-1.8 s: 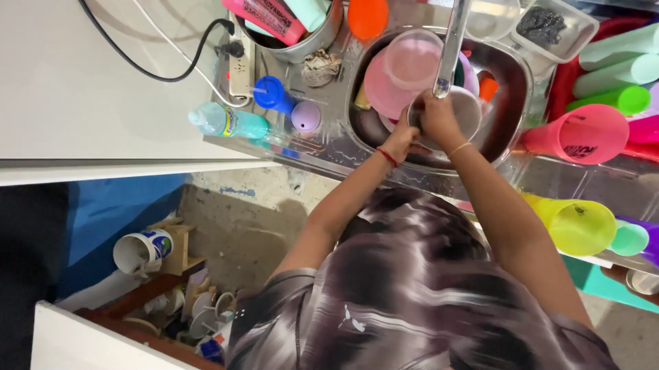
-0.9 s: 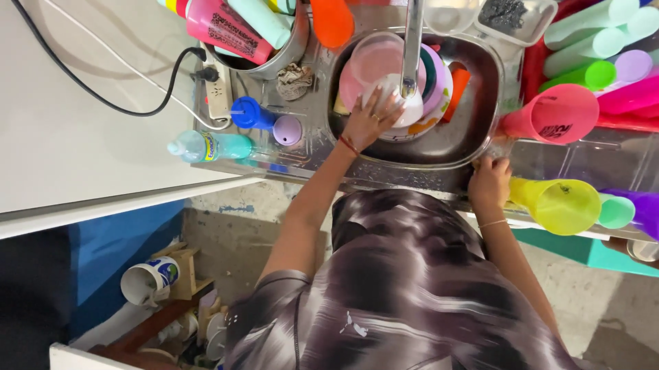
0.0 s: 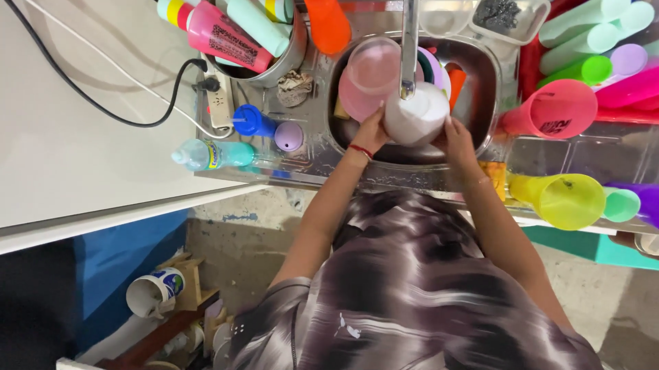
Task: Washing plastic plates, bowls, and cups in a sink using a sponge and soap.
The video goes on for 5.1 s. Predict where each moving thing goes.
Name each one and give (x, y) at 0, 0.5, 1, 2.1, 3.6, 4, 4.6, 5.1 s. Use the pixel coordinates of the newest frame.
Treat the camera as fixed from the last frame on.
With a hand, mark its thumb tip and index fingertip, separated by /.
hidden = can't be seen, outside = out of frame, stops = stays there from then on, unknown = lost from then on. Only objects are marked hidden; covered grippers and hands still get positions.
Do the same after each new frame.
white plastic bowl with handle: (416, 113) (422, 115) (419, 112) (424, 107) (422, 98) (404, 108) (412, 101) (403, 102)
yellow-orange sponge: (494, 179) (473, 150) (438, 81) hidden (422, 98) (488, 141) (506, 166) (506, 166)
left hand: (383, 96)/(396, 97) (410, 101)/(415, 91) (402, 99)/(409, 100) (399, 82)/(406, 82) (393, 82)/(397, 80) (368, 89)/(381, 89) (395, 89)/(399, 92) (394, 99)/(394, 106)
right hand: (448, 116)/(445, 112) (470, 167)/(485, 147) (443, 89)/(438, 78) (456, 84)/(451, 83) (404, 116)/(399, 107) (484, 148)/(487, 133) (416, 91)/(428, 71) (402, 76)/(410, 59)

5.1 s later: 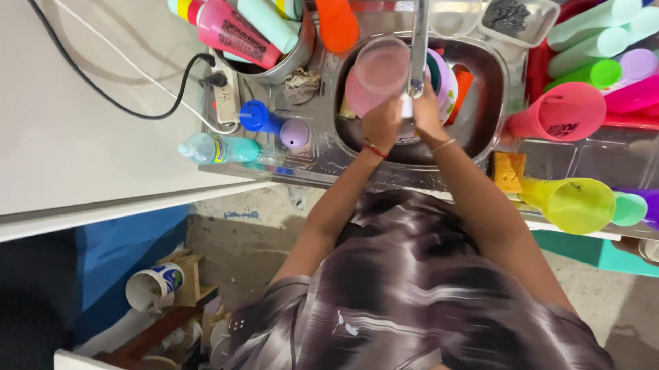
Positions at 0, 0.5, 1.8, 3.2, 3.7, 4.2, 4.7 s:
white plastic bowl with handle: (408, 105) (418, 100) (459, 115) outside stops
yellow-orange sponge: (508, 171) (508, 171) (508, 171) (508, 171) (524, 164) (444, 105) (450, 93)
clear round plastic container: (383, 65) (383, 65) (383, 65) (393, 61) (444, 107) (459, 113) (447, 105)
left hand: (399, 101)/(399, 109) (401, 112)/(393, 99) (406, 120)/(422, 138) (388, 74)/(372, 80) (422, 126)/(418, 103) (442, 126)/(427, 92) (430, 136)/(422, 95)
right hand: (407, 78)/(416, 62) (432, 106)/(447, 74) (474, 90)/(477, 101) unknown

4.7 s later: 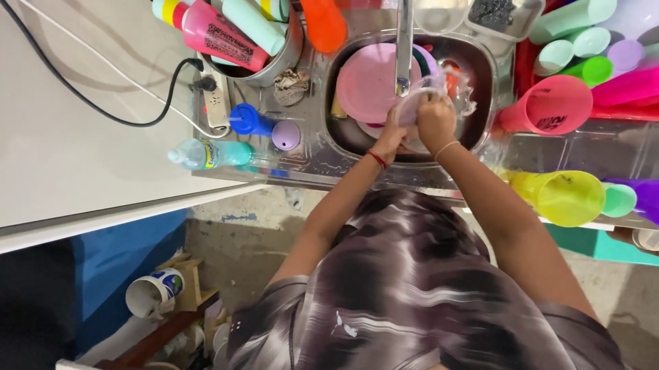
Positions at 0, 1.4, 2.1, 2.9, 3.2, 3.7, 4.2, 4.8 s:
yellow-orange sponge: (430, 99) hidden hidden hidden (409, 116) (439, 131) (477, 172) (484, 185)
clear round plastic container: (422, 115) (403, 119) (413, 112) (415, 115) (410, 111) (406, 103) (416, 114) (402, 102)
left hand: (411, 143)/(403, 102) (398, 139)/(389, 103) (402, 104)/(386, 92) (402, 102)/(399, 88) (393, 105)/(393, 91) (387, 93)/(388, 92) (415, 113)/(413, 108) (405, 132)/(411, 120)
right hand: (427, 104)/(425, 103) (411, 120)/(411, 119) (392, 107)/(386, 101) (394, 114)/(394, 111) (415, 106)/(406, 96) (435, 108)/(435, 100) (481, 180)/(484, 173) (408, 135)/(412, 127)

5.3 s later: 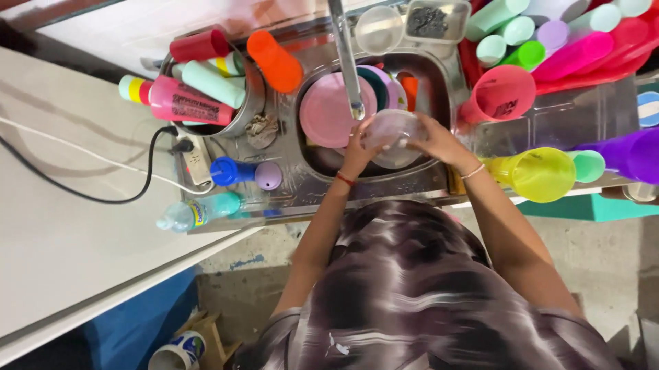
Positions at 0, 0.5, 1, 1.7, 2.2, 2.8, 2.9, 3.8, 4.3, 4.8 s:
yellow-orange sponge: (456, 181) (456, 181) (456, 181) (445, 149) (374, 110) (388, 103) (369, 105) (353, 156) (344, 116) (380, 112)
clear round plastic container: (394, 138) (469, 69) outside outside hidden hidden hidden hidden hidden hidden
pink plastic plate: (337, 110) (337, 110) (335, 111) (381, 124) (387, 134) (388, 137) (395, 140) (359, 126) (379, 130) (367, 134)
left hand: (391, 146)/(373, 114) (331, 146)/(315, 136) (325, 131)/(317, 125) (372, 144)/(355, 126) (377, 157)/(366, 128) (375, 159)/(362, 127) (377, 159)/(364, 123) (340, 142)/(326, 136) (364, 152)/(351, 128) (358, 158)/(336, 137)

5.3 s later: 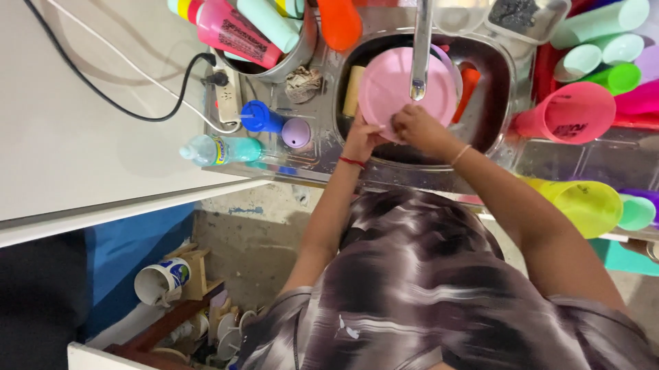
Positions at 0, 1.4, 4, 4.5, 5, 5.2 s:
yellow-orange sponge: (397, 125) (511, 180) (511, 180) (509, 175) (411, 119) (432, 103)
pink plastic plate: (408, 95) (440, 97) outside outside stops
dark green plastic plate: (399, 70) (399, 70) (413, 79) (435, 81) (431, 105) (412, 106)
left hand: (386, 125)/(373, 94) (422, 141)/(421, 137) (390, 91)/(370, 83) (409, 92)/(395, 83) (412, 132)/(409, 113) (399, 131)/(394, 106)
right hand: (399, 135)/(402, 136) (458, 118)/(481, 94) outside (484, 193)/(500, 175) (418, 125)/(413, 113) (438, 109)/(434, 99)

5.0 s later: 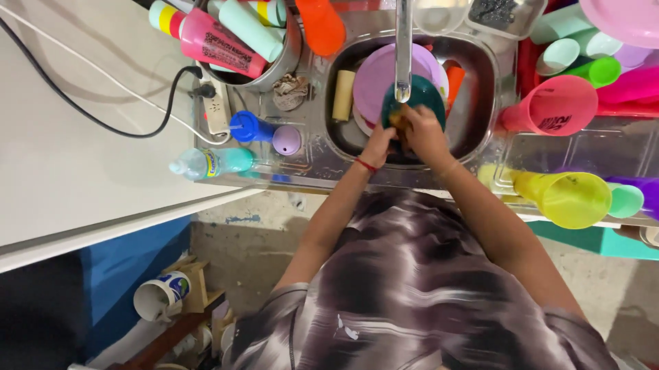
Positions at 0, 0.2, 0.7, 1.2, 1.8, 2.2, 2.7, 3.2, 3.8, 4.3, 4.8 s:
yellow-orange sponge: (398, 119) (419, 101) (422, 94) (435, 111) (428, 133) (388, 110) (474, 153) (509, 177) stops
dark green plastic plate: (415, 105) (399, 108) (404, 107) (408, 108) (407, 113) (432, 112) (424, 96) (407, 108) (409, 84) (488, 85) hidden
left hand: (401, 132)/(397, 113) (388, 131)/(382, 107) (395, 134)/(385, 105) (404, 131)/(390, 108) (389, 140)/(384, 107) (406, 142)/(401, 110) (402, 114)/(392, 94) (406, 131)/(419, 120) (377, 108)/(373, 96) (386, 127)/(383, 133) (372, 107)/(374, 100)
right hand: (406, 125)/(401, 113) (425, 108)/(421, 98) (428, 94)/(427, 91) (440, 122)/(436, 112) (433, 138)/(425, 129) (400, 120)/(386, 109) (476, 157)/(481, 147) (460, 148)/(471, 134) (442, 98)/(445, 90) (535, 74)/(540, 63) unknown

